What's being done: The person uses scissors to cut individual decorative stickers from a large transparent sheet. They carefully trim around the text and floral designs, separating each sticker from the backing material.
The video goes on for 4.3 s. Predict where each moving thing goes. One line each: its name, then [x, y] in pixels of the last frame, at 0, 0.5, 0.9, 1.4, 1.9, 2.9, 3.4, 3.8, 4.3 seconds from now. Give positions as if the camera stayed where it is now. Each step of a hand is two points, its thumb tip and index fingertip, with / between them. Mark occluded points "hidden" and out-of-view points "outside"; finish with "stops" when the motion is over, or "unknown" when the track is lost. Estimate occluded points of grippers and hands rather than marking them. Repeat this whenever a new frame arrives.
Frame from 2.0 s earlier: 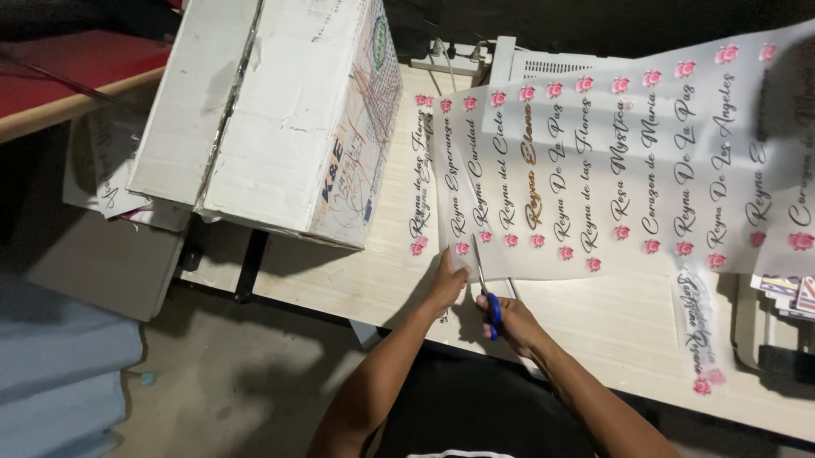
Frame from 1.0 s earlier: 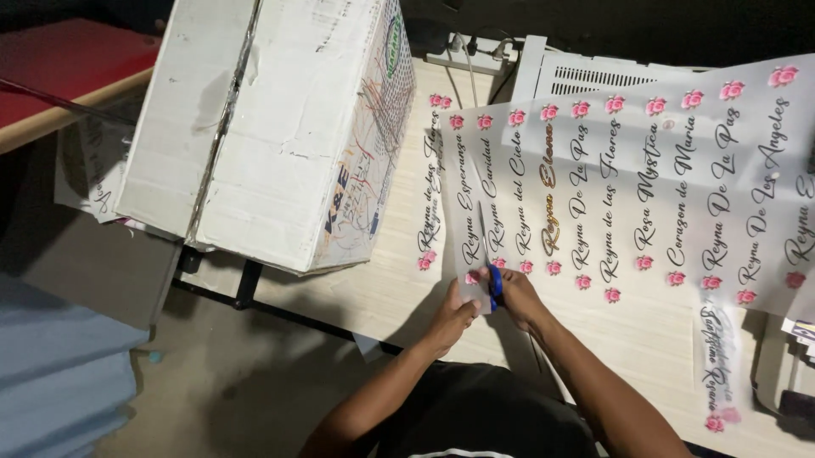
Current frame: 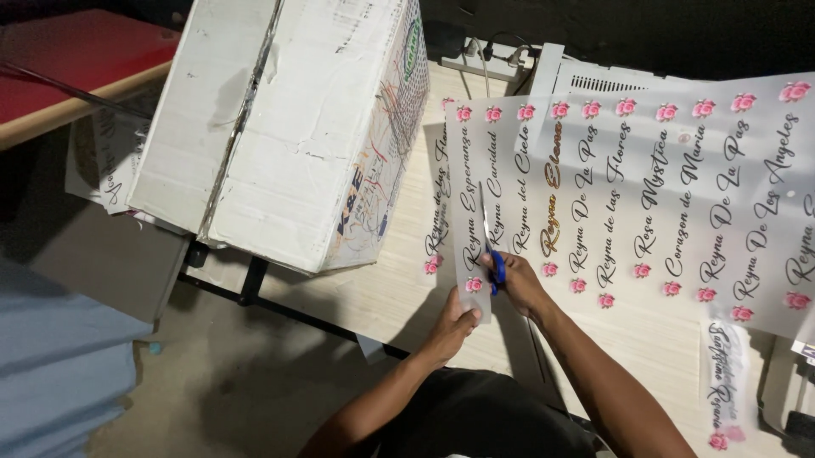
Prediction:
blue-handled scissors: [494, 254] [490, 228] [489, 208] [484, 168] [463, 133] [561, 295] [542, 301] [559, 328] [525, 372]
large translucent sticker sheet: [643, 201] [638, 202] [633, 198] [635, 199] [658, 203] [658, 203] [703, 218] [701, 217] [698, 230]
Reyna Esperanza sticker strip: [470, 201] [470, 201] [469, 205] [471, 213] [448, 196] [443, 179] stops
left hand: [480, 310]/[478, 289] [479, 312]/[476, 286] [476, 319]/[473, 290] [475, 324]/[472, 294] [443, 294]/[431, 266] [497, 294]/[475, 266] [511, 289]/[504, 275] [504, 287]/[497, 286] [500, 295]/[498, 288]
right hand: [483, 255]/[484, 267] [482, 228]/[485, 242] [480, 211]/[486, 227] [473, 174]/[475, 184] [451, 149]/[455, 149] [549, 320]/[564, 303] [539, 329]/[563, 304] [547, 347]/[562, 341] [524, 377]/[517, 389]

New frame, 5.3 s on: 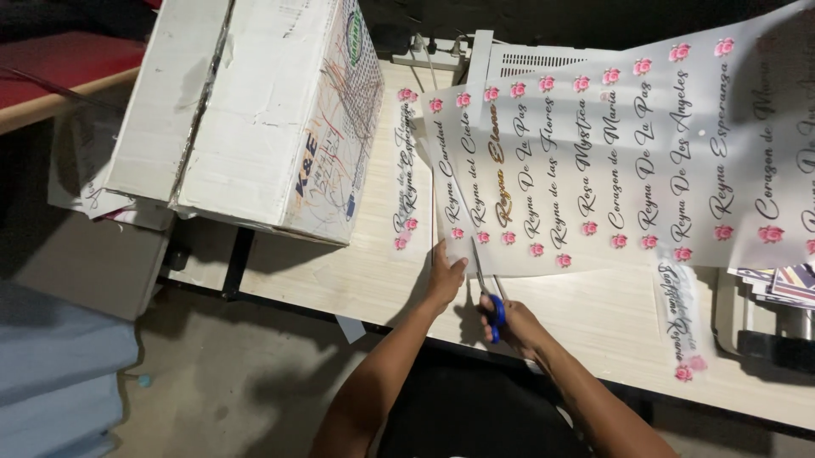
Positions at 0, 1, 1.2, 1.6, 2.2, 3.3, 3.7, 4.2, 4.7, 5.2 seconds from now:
blue-handled scissors: [489, 295] [475, 258] [473, 249] [465, 218] [455, 187] [461, 152] [458, 139] [419, 103] [458, 164] [538, 237]
large translucent sticker sheet: [618, 159] [602, 161] [598, 156] [589, 148] [578, 149] [590, 156] stops
Reyna Caridad sticker strip: [447, 172] [439, 178] [439, 177] [439, 174] [436, 171] [447, 175] [448, 172] [410, 167] [402, 157] [401, 160]
left hand: [465, 260]/[449, 240] [459, 264]/[450, 244] [459, 264]/[448, 244] [460, 265]/[448, 245] [456, 267]/[447, 244] [462, 277]/[450, 253] [461, 273]/[450, 250] [411, 242]/[399, 225] [407, 236]/[389, 224] [471, 271]/[460, 252]
right hand: [482, 299]/[481, 311] [468, 255]/[467, 271] [466, 247]/[468, 263] [460, 220]/[460, 235] [450, 186]/[460, 204] [453, 151]/[456, 168] [447, 145]/[451, 154] [411, 122]/[410, 119] [448, 176]/[453, 181] [523, 258]/[533, 248]

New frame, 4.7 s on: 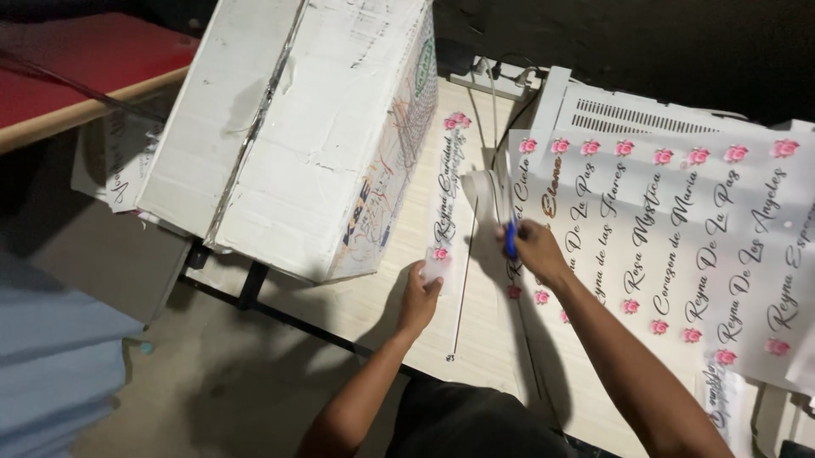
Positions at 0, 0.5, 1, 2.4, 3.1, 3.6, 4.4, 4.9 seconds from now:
blue-handled scissors: [512, 219] [586, 312] [573, 317] [565, 406] [531, 395] [530, 394] [529, 360] [527, 322]
large translucent sticker sheet: [665, 244] [665, 244] [729, 263] [732, 270] [723, 278] [721, 276] [711, 274] [702, 283]
Reyna del Cielo sticker strip: [520, 214] [520, 214] [525, 227] [525, 230] [519, 237] [516, 236] [512, 243] [513, 247]
left hand: [441, 280]/[423, 262] [503, 328]/[494, 305] [528, 333]/[497, 300] [518, 324]/[516, 325] [512, 328]/[510, 317] [508, 329]/[504, 310] [508, 332]/[505, 312] [504, 338]/[505, 321]
right hand: [500, 231]/[502, 234] [567, 333]/[578, 321] [558, 342]/[578, 328] [561, 409]/[553, 415] [528, 396]/[516, 405] [521, 396]/[522, 410] [521, 354]/[515, 366] [519, 318]/[513, 332]

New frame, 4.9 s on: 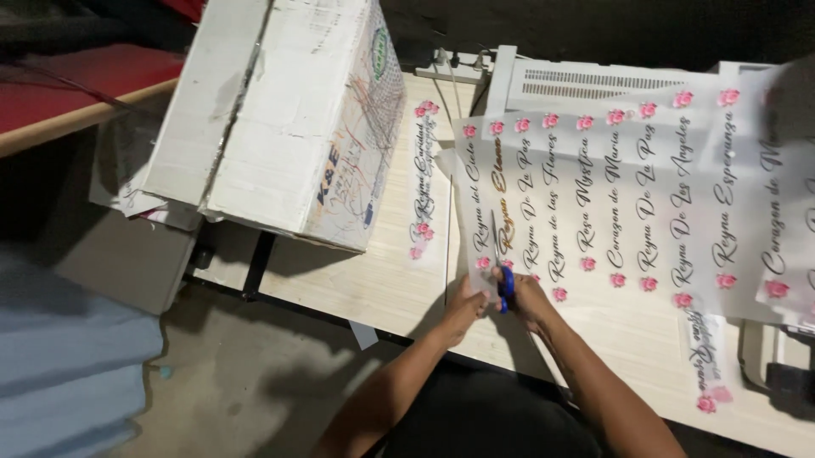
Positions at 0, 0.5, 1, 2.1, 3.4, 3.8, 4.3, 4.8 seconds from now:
blue-handled scissors: [503, 274] [498, 233] [495, 208] [497, 176] [485, 153] [481, 138] [467, 106] [542, 222]
large translucent sticker sheet: [643, 201] [633, 195] [625, 190] [618, 170] stops
Reyna del Cielo sticker strip: [476, 200] [476, 203] [475, 197] [474, 183] [465, 192] [465, 208] [419, 159] [421, 172]
left hand: [485, 293]/[485, 278] [489, 303]/[486, 284] [484, 301]/[482, 282] [473, 292]/[477, 272] [466, 214]/[470, 223] [466, 238]/[469, 239] [418, 216]/[413, 206] [432, 232]/[422, 215]
right hand: [494, 269]/[492, 286] [490, 233]/[493, 249] [490, 210]/[492, 225] [494, 186]/[489, 195] [476, 161]/[481, 173] [463, 152]/[470, 150] [459, 117]/[459, 122] [523, 241]/[539, 240]

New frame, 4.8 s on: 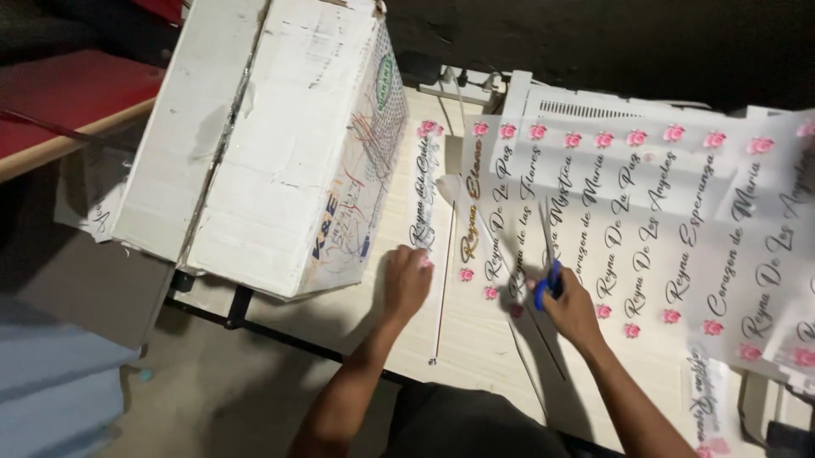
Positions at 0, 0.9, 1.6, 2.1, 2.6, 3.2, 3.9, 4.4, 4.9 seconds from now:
blue-handled scissors: [551, 265] [541, 296] [503, 401] [481, 369] [482, 365] [481, 336] [477, 314] [483, 285] [481, 249]
large translucent sticker sheet: [637, 232] [655, 242] [647, 247] [640, 243] [640, 247] [639, 249] [631, 250] [632, 257] [623, 247]
gold Reyna Elena sticker strip: [472, 201] [475, 205] [472, 211] [467, 215] [466, 217] [462, 226] stops
left hand: [433, 268]/[423, 249] [479, 282]/[471, 271] [470, 301]/[462, 290] [468, 306]/[461, 294] [465, 310]/[451, 281] [466, 318]/[459, 289] [459, 321]/[456, 294] [464, 332]/[461, 303] [465, 340]/[461, 309]
right hand: [530, 285]/[546, 282] [534, 326]/[556, 306] [499, 403]/[494, 410] [473, 370]/[466, 378] [472, 364]/[471, 375] [474, 333]/[469, 344] [470, 313]/[466, 329] [474, 285]/[475, 302] [473, 249]/[475, 265]

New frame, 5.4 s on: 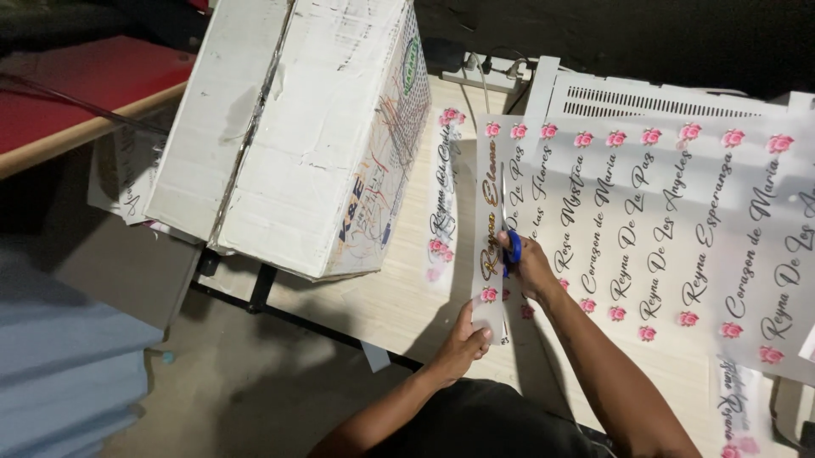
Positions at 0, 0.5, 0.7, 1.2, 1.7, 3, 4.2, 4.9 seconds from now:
blue-handled scissors: [508, 232] [511, 187] [510, 175] [490, 153] [484, 165] [569, 290] [562, 299] [535, 402]
large translucent sticker sheet: [657, 232] [654, 233] [651, 233] [648, 234] [648, 234] [685, 240] [681, 248] [678, 246]
gold Reyna Elena sticker strip: [492, 214] [491, 222] [489, 221] [470, 234] [440, 197] stops
left hand: [491, 331]/[486, 297] [489, 337]/[485, 304] [488, 337]/[482, 303] [473, 325]/[462, 290] [439, 279]/[427, 258] [520, 319]/[506, 287] [513, 311]/[493, 279] [508, 307]/[504, 296]
right hand: [502, 233]/[503, 249] [505, 187]/[503, 203] [504, 173]/[504, 191] [476, 169]/[481, 171] [470, 177]/[477, 182] [560, 321]/[583, 305] [558, 327]/[576, 313] [532, 402]/[526, 417]

